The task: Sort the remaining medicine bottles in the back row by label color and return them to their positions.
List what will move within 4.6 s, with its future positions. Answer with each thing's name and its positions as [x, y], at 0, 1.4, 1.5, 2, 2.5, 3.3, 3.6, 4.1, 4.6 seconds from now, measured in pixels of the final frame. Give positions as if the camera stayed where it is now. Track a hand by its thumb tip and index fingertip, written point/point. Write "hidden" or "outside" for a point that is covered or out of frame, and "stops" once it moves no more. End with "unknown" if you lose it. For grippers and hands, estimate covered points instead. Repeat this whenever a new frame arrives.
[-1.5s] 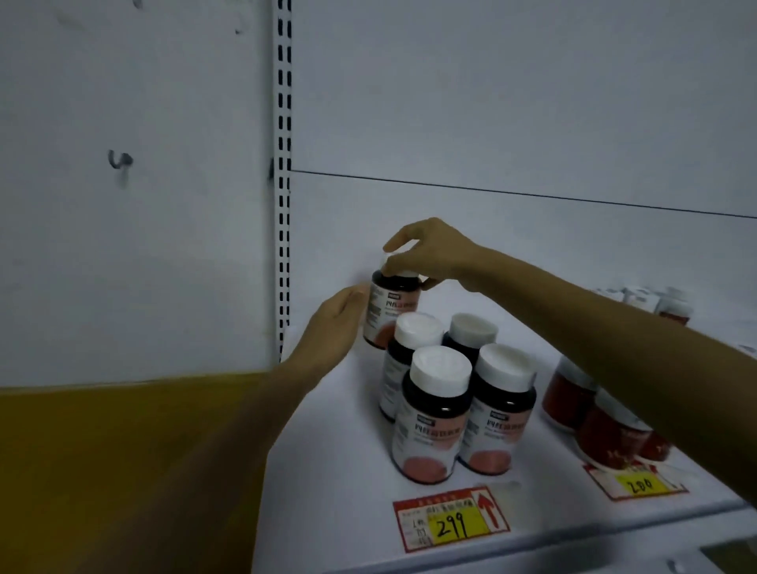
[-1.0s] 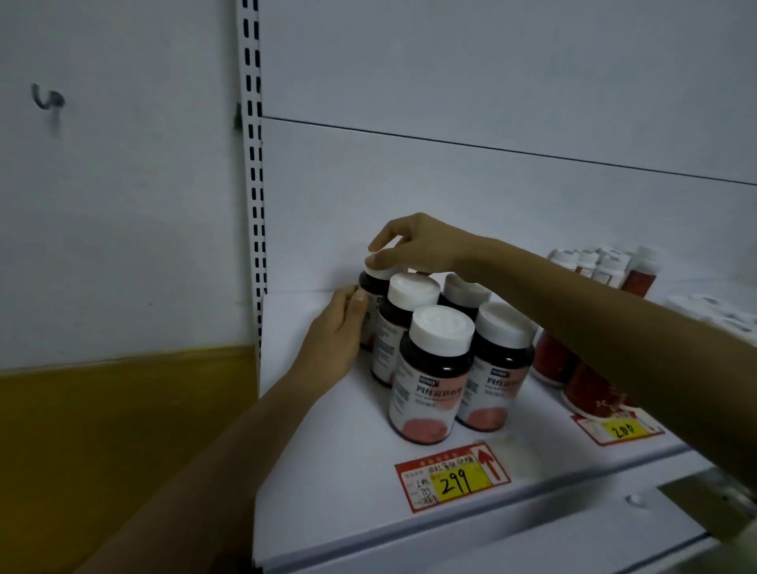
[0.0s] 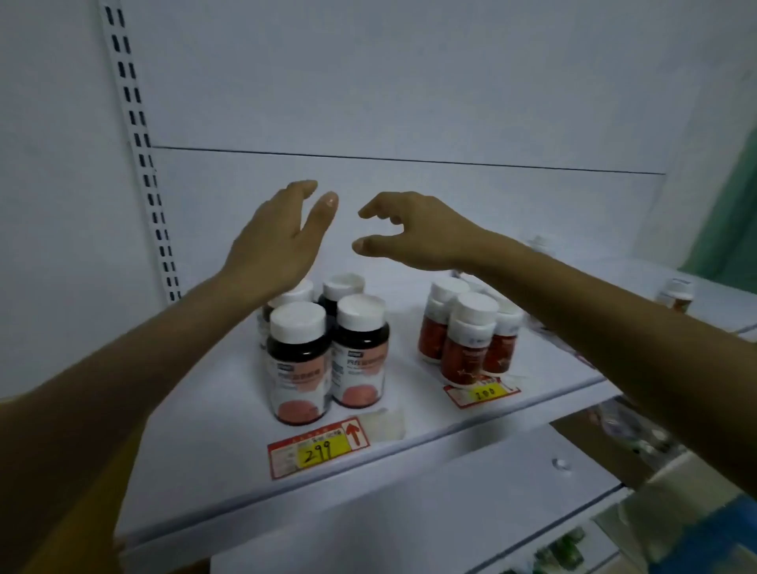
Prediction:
white bottle with red label: [544, 259] [544, 259] [544, 259] [544, 259] [568, 255] outside outside [678, 326] [532, 188]
left hand: [332, 193]/[316, 173] [639, 265]/[604, 233] [633, 263]/[600, 240] [629, 251]/[598, 238] [637, 242]/[614, 214] outside outside [719, 349]/[680, 318] [528, 261]/[485, 239]
right hand: [353, 238]/[359, 206] [641, 267]/[630, 238] [625, 260]/[613, 236] [560, 249]/[542, 226] [574, 238]/[563, 224] outside outside [691, 294]/[644, 275] [545, 152]/[524, 148]

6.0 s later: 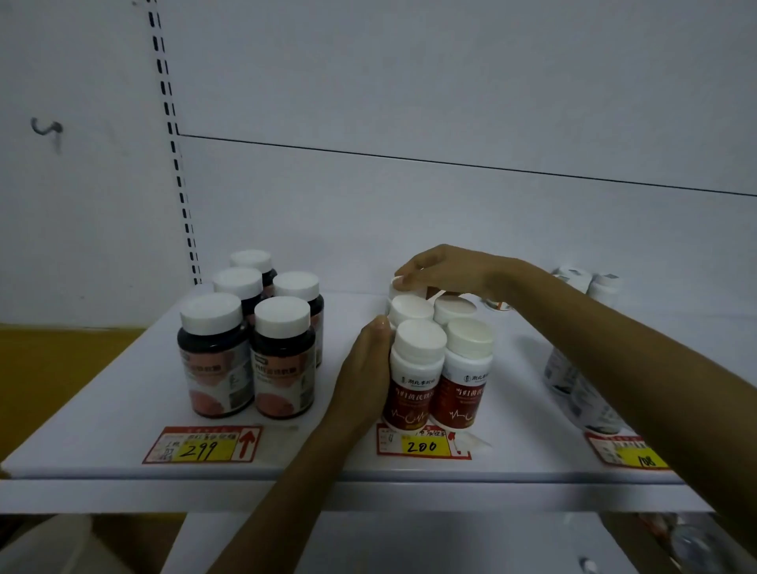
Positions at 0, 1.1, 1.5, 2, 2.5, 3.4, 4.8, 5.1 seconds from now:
small white bottle with orange label: [609, 299] [609, 299] [609, 299] [609, 299] [609, 299] outside outside outside
left hand: [385, 321]/[411, 320] [462, 262]/[436, 215] outside/[754, 268] [716, 315]/[675, 271] [672, 301]/[649, 275] outside outside outside
right hand: [396, 284]/[394, 284] [508, 274]/[502, 255] outside outside/[738, 261] [636, 290]/[621, 263] outside outside outside

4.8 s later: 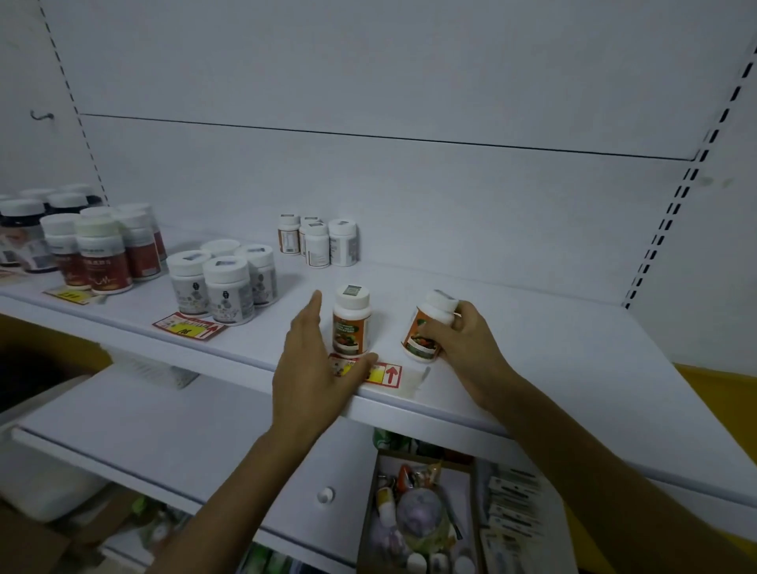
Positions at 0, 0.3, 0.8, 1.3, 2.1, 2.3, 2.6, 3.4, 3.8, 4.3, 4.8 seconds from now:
small white bottle with orange label: [429, 325] [402, 324] [389, 325] stops
small white bottle with orange label: [317, 245] [317, 245] [317, 245] [317, 245] [317, 245] [313, 245] [314, 255] [370, 222] [398, 239] [372, 285] [371, 286]
left hand: [378, 353]/[316, 289] [370, 342]/[340, 316] [368, 345]/[347, 318] [324, 288]/[331, 283] [324, 275]/[328, 264] [322, 273]/[326, 262] [322, 276]/[327, 264] [365, 238]/[348, 208] [344, 228]/[339, 215] [354, 327]/[345, 306] [347, 325]/[345, 303]
right hand: [418, 325]/[431, 302] [387, 338]/[401, 300] [376, 343]/[391, 302] [393, 232]/[394, 237] [312, 237]/[309, 211] [304, 238]/[306, 220] [309, 243]/[308, 229] [386, 208]/[389, 212] [413, 217]/[413, 207] [358, 267]/[356, 269] [355, 268]/[362, 274]

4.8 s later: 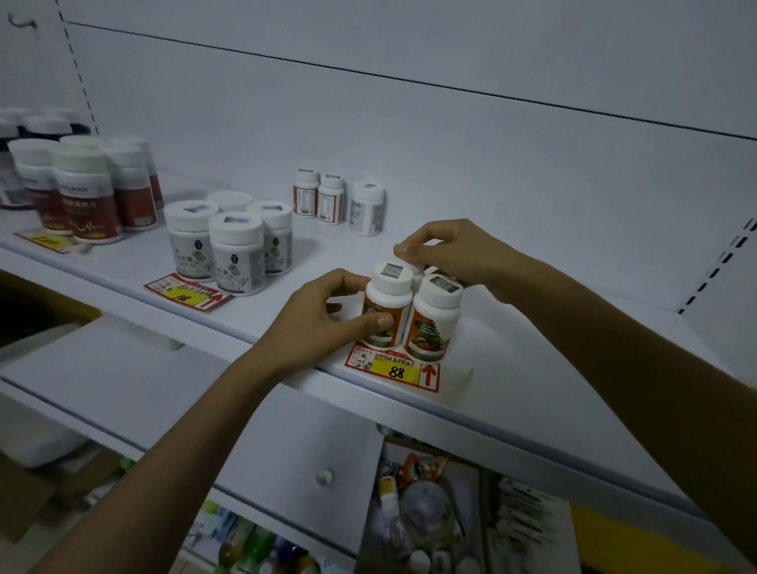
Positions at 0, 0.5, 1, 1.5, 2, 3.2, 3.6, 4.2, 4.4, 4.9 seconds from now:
white bottle with pale label: [367, 208] [367, 208] [364, 205] [374, 215] [398, 166] [197, 93] [245, 141] [262, 188] [266, 189] [261, 194]
small white bottle with orange label: [331, 199] [331, 199] [331, 199] [331, 199] [331, 199] [331, 199] [331, 199] [329, 192] [328, 190] [326, 184]
left hand: [386, 312]/[380, 283] [358, 223]/[363, 225] [376, 239]/[370, 228] [368, 235]/[355, 215] [358, 169]/[377, 173] [188, 160]/[129, 90] [106, 117]/[145, 115] [219, 155]/[250, 171] [233, 161]/[267, 179] [231, 174]/[251, 192]
right hand: [395, 242]/[400, 249] [387, 212]/[391, 214] [368, 207]/[365, 168] [360, 205]/[364, 188] [405, 160]/[410, 115] [234, 58]/[242, 63] [242, 120]/[262, 102] [247, 192]/[257, 181] [248, 184]/[265, 182] [303, 176]/[325, 162]

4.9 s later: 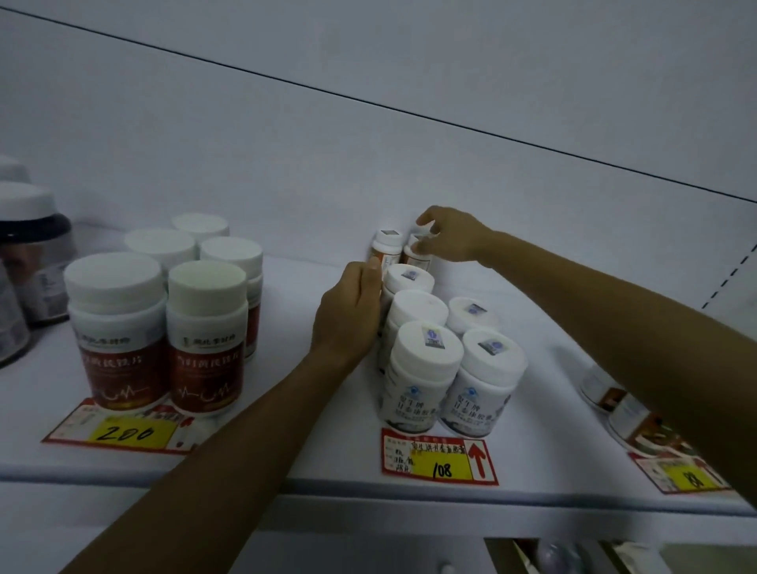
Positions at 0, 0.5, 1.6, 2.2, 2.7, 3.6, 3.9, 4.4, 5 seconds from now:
small white bottle with orange label: [418, 247] [428, 257] [655, 240] [652, 347] stops
small white bottle with orange label: [386, 250] [386, 250] [386, 250] [386, 250] [386, 250] [386, 252] [382, 258] [370, 252] [383, 201]
left hand: [367, 261]/[378, 277] [361, 254]/[372, 258] [685, 260]/[636, 214] [731, 378]/[640, 338] [691, 294]/[607, 250] [360, 240]/[356, 242] [378, 265]/[368, 259] [374, 264]/[351, 240] [394, 222]/[366, 190]
right hand: [412, 244]/[419, 223] [423, 250]/[429, 232] [697, 205]/[660, 200] [655, 347]/[633, 330] [642, 291]/[615, 286] [374, 230]/[376, 212] [378, 244]/[376, 234] [378, 242]/[363, 228] [408, 203]/[396, 168]

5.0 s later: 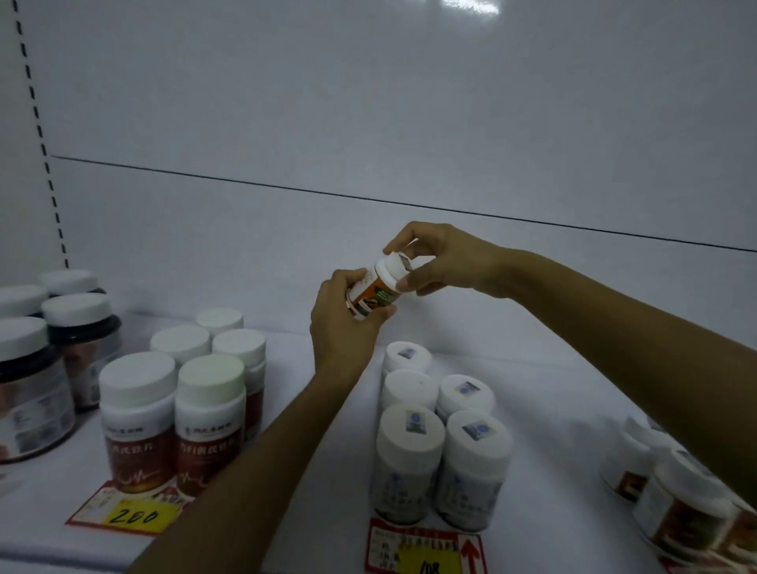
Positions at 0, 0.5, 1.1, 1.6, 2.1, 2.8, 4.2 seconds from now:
small white bottle with orange label: [378, 286] [531, 250] [634, 367] [617, 401] stops
left hand: [391, 304]/[364, 277] [546, 264]/[515, 230] [616, 374]/[585, 368] [636, 409]/[585, 385] [636, 413]/[691, 430] [640, 405]/[635, 410] [383, 398]/[409, 383]
right hand: [401, 287]/[389, 257] [555, 227]/[544, 198] [647, 358]/[629, 337] [631, 367]/[609, 377] [713, 396]/[634, 395] [733, 396]/[639, 405] [512, 414]/[467, 399]

